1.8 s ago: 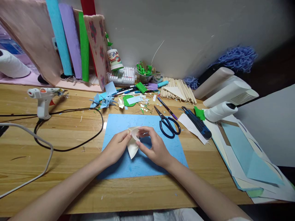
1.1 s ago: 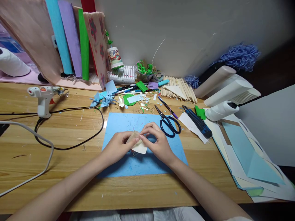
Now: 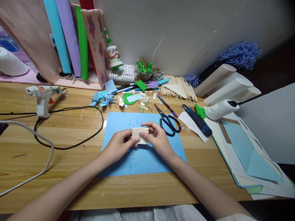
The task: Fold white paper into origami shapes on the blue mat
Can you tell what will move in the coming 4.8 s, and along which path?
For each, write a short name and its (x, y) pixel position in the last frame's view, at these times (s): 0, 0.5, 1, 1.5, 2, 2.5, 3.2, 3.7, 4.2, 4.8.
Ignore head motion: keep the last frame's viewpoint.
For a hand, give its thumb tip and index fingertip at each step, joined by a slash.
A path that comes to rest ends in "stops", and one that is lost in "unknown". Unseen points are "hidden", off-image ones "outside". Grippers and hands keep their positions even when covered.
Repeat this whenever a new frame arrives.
folded white origami paper: (140, 135) (137, 135) (138, 136) (137, 139) (137, 140) (138, 142) (137, 140) (137, 142) (137, 143) (139, 141)
left hand: (140, 138)/(140, 139) (135, 129)/(131, 140) (136, 130)/(132, 139) (139, 135)/(139, 142) (139, 136)/(137, 145) (139, 137)/(135, 148) (139, 134)/(140, 142) (140, 136)/(140, 143) (139, 135)/(137, 144) (137, 135)/(139, 143)
right hand: (141, 133)/(143, 128) (140, 137)/(140, 139) (142, 137)/(147, 139) (142, 135)/(136, 127) (141, 136)/(137, 131) (141, 137)/(141, 134) (144, 140)/(139, 140) (142, 143)/(142, 146) (143, 144)/(141, 147) (141, 135)/(143, 136)

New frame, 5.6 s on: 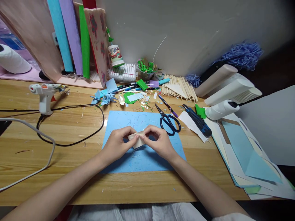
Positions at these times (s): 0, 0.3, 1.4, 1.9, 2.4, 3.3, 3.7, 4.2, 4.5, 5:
folded white origami paper: (138, 139) (138, 140) (135, 133) (135, 131) (136, 130) (136, 128) (136, 128) (137, 128) (136, 130) (136, 130)
left hand: (139, 136)/(139, 140) (138, 137)/(138, 141) (137, 132)/(135, 125) (137, 132)/(135, 124) (140, 135)/(137, 125) (138, 135)/(134, 124) (140, 135)/(136, 128) (140, 135)/(134, 127) (141, 138)/(138, 130) (136, 140)/(137, 129)
right hand: (141, 136)/(143, 138) (142, 136)/(143, 139) (144, 142)/(139, 140) (140, 136)/(140, 137) (140, 136)/(141, 137) (140, 135)/(147, 133) (141, 134)/(147, 131) (140, 135)/(147, 133) (140, 136)/(149, 133) (142, 136)/(150, 133)

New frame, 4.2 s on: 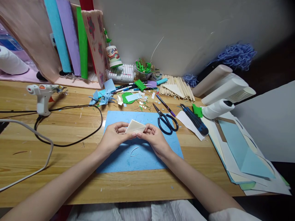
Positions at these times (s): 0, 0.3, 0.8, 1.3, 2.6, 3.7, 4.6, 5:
folded white origami paper: (135, 127) (134, 129) (134, 130) (105, 135) (25, 165) (23, 167) stops
left hand: (138, 134)/(133, 127) (139, 137)/(136, 130) (134, 139)/(135, 129) (88, 137)/(94, 128) outside outside outside outside
right hand: (138, 134)/(145, 132) (138, 135)/(147, 132) (139, 135)/(148, 132) (106, 144)/(119, 133) (23, 175)/(48, 152) (23, 177)/(47, 155) stops

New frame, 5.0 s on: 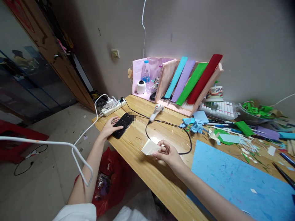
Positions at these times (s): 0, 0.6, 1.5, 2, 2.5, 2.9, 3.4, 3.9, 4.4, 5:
folded white origami paper: (151, 147) (151, 148) (155, 143) (155, 143) (204, 154) (234, 163) (228, 161) (228, 162) (231, 161) (231, 159)
right hand: (153, 154)/(159, 148) (154, 154)/(159, 148) (158, 148)/(159, 145) (158, 149)/(159, 146) (207, 162)/(206, 158) (234, 173)/(236, 168) (229, 170)/(229, 172) (232, 169)/(229, 174) (233, 168)/(228, 170) (236, 167)/(227, 168)

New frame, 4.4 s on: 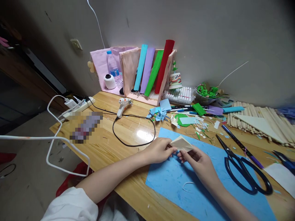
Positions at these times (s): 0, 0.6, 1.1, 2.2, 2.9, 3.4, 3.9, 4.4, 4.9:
folded white origami paper: (181, 144) (180, 142) (181, 144) (181, 150) (183, 149) (182, 149) (183, 151) (183, 150) (178, 146)
left hand: (176, 148)/(174, 153) (180, 146)/(176, 147) (182, 146)/(178, 152) (183, 145)/(179, 154) (181, 143)/(176, 152) (184, 147)/(180, 148) (184, 149)/(181, 153) (182, 144)/(180, 149) (181, 147)/(176, 137)
right hand: (181, 150)/(179, 152) (182, 149)/(178, 151) (187, 148)/(184, 139) (187, 155)/(182, 151) (187, 148)/(187, 150) (187, 148)/(186, 151) (186, 150)/(187, 154) (189, 150)/(188, 152) (186, 158)/(180, 155)

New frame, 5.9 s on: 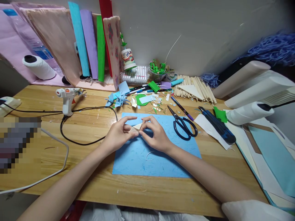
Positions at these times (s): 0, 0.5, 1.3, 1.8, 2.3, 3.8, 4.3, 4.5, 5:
folded white origami paper: (137, 128) (137, 123) (137, 124) (138, 125) (138, 125) (135, 127) (137, 128) (139, 128) (143, 128)
left hand: (139, 133)/(138, 119) (139, 130)/(136, 119) (139, 131)/(136, 120) (142, 134)/(138, 126) (141, 134)/(138, 124) (140, 130)/(139, 131) (137, 125)/(133, 126) (137, 126)/(133, 128) (139, 128)/(135, 129)

